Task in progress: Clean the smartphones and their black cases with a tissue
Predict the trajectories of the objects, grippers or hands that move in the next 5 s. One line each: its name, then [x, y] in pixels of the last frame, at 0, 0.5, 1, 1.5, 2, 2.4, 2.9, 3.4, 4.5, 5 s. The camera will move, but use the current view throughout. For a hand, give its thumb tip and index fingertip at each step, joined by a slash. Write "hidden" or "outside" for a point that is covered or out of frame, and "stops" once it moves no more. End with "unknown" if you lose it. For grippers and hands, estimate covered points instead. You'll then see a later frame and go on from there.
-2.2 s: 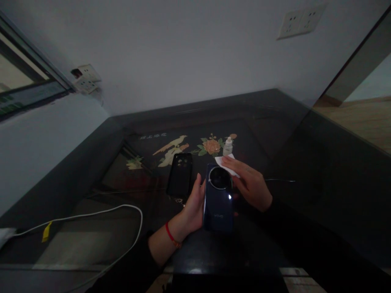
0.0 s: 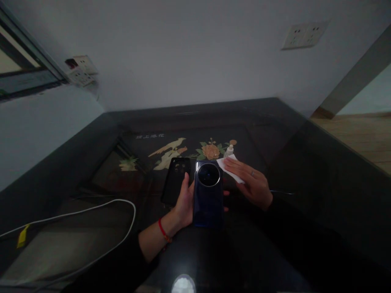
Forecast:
dark blue smartphone: [208, 193] [208, 193] [208, 194] [218, 206] [216, 196] [213, 197] [210, 191] [211, 193] [208, 192] [205, 191]
white folded tissue: [230, 168] [225, 183] [223, 186] [212, 186] [206, 222] [205, 234] [209, 210] [207, 215] [209, 221] [226, 186]
left hand: [189, 173]/[214, 170] [191, 175]/[214, 176] [192, 175]/[212, 173] [199, 180]/[220, 184] [197, 178]/[224, 183] [193, 176]/[219, 177] [192, 176]/[219, 179] [193, 178]/[218, 179] [190, 175]/[212, 174] [188, 174]/[211, 173]
right hand: [235, 180]/[223, 166] [232, 197]/[220, 182] [231, 206]/[215, 190] [216, 202]/[203, 189] [217, 228]/[201, 217] [216, 239]/[200, 230] [218, 222]/[204, 214] [214, 225]/[201, 220] [221, 223]/[206, 216] [234, 202]/[219, 191]

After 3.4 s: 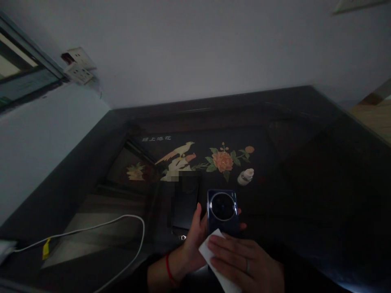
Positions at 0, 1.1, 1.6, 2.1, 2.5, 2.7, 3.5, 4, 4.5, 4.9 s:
dark blue smartphone: [223, 225] [219, 221] [216, 218] [223, 226] [224, 227] [226, 228] [219, 225] [219, 223] [224, 227] [222, 229]
white folded tissue: [219, 260] [222, 271] [244, 227] [221, 217] [220, 233] [221, 228] [235, 212] [229, 226] [218, 230] [230, 207]
left hand: [202, 202]/[232, 206] [199, 198]/[225, 198] [196, 196]/[224, 196] [202, 200]/[225, 197] [205, 201]/[231, 205] [206, 201]/[231, 203] [200, 200]/[225, 201] [199, 198]/[223, 198] [203, 201]/[229, 206] [200, 200]/[229, 204]
right hand: [228, 281]/[212, 265] [236, 277]/[218, 262] [253, 250]/[234, 234] [228, 234]/[213, 216] [228, 245]/[211, 228] [230, 242]/[214, 222] [238, 233]/[225, 211] [240, 250]/[223, 226] [230, 242]/[211, 229] [238, 234]/[221, 212]

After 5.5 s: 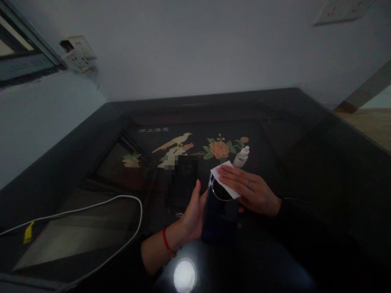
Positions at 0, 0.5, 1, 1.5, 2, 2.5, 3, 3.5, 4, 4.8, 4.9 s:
dark blue smartphone: [221, 207] [220, 204] [216, 199] [219, 201] [221, 207] [220, 203] [219, 199] [219, 199] [219, 201] stops
white folded tissue: [227, 179] [218, 200] [231, 178] [230, 181] [235, 169] [244, 166] [259, 190] [251, 227] [246, 216] [208, 278] [228, 261]
right hand: [232, 200]/[217, 184] [230, 210]/[212, 195] [235, 204]/[221, 185] [239, 200]/[223, 182] [240, 173]/[225, 167] [247, 167]/[234, 163] [264, 195]/[249, 187] [250, 226]/[238, 208] [247, 224]/[237, 200] [226, 292]/[200, 269] [242, 281]/[217, 261]

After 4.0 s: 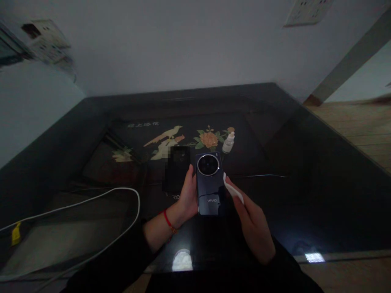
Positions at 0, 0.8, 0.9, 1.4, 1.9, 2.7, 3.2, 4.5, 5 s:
dark blue smartphone: [210, 183] [213, 183] [212, 182] [213, 184] [217, 184] [210, 186] [209, 184] [218, 175] [219, 172]
black phone case with charm: [177, 170] [177, 170] [177, 170] [177, 170] [177, 170] [177, 170] [177, 170] [178, 172] [194, 172]
white folded tissue: [233, 189] [200, 237] [216, 223] [192, 238] [200, 206] [246, 155] [241, 165] [247, 160] [247, 160]
left hand: [194, 166]/[214, 168] [191, 165]/[219, 166] [193, 165]/[219, 166] [195, 166]/[223, 169] [196, 167]/[225, 176] [190, 165]/[226, 171] [191, 165]/[220, 167] [168, 165]/[167, 159] [190, 164]/[190, 155]
right hand: [233, 195]/[225, 179] [218, 243]/[197, 230] [230, 235]/[210, 222] [206, 238]/[190, 228] [207, 204]/[197, 201] [251, 153]/[245, 154] [246, 170]/[235, 163] [223, 169]/[222, 177] [224, 170]/[224, 177]

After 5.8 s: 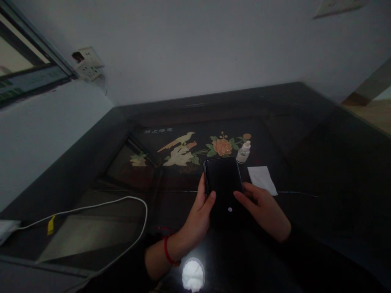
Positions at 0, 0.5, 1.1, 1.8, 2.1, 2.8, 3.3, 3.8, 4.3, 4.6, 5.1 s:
dark blue smartphone: [224, 191] [223, 193] [211, 181] [211, 181] [212, 180] [234, 207] [235, 207] [220, 181] [223, 174] stops
black phone case with charm: [222, 193] [223, 195] [211, 182] [211, 183] [212, 182] [235, 209] [235, 208] [220, 183] [223, 176] stops
left hand: [215, 190]/[206, 171] [225, 198]/[208, 171] [212, 184]/[198, 164] [214, 186]/[195, 165] [214, 186]/[195, 164] [229, 215]/[220, 178] [232, 214]/[224, 178] [219, 179]/[203, 159] [219, 174]/[206, 157] [219, 174]/[207, 159] [215, 173]/[204, 158]
right hand: [232, 192]/[237, 200] [231, 196]/[240, 203] [230, 208]/[218, 192] [228, 208]/[221, 199] [227, 206]/[225, 199] [253, 178]/[240, 174] [250, 176]/[240, 173] [228, 188]/[227, 168] [229, 177]/[229, 166] [228, 177]/[229, 167] [233, 176]/[233, 164]

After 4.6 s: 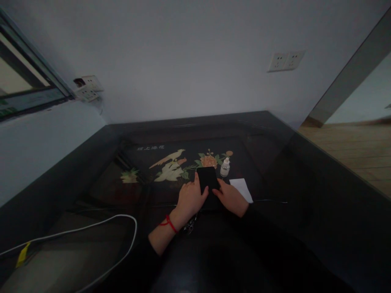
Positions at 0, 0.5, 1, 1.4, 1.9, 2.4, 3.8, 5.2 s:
white folded tissue: [242, 190] [242, 190] [234, 191] [226, 191] stops
left hand: [206, 186]/[196, 173] [203, 186]/[193, 172] [191, 197]/[195, 184] [193, 197]/[197, 184] [193, 198]/[197, 185] [174, 179]/[180, 182] [185, 184]/[189, 179] [193, 188]/[190, 174]
right hand: [214, 190]/[215, 181] [218, 188]/[218, 178] [240, 200]/[232, 187] [234, 185]/[231, 175] [221, 174]/[223, 170] [259, 172]/[272, 183] [231, 189]/[225, 181] [218, 195]/[214, 183]

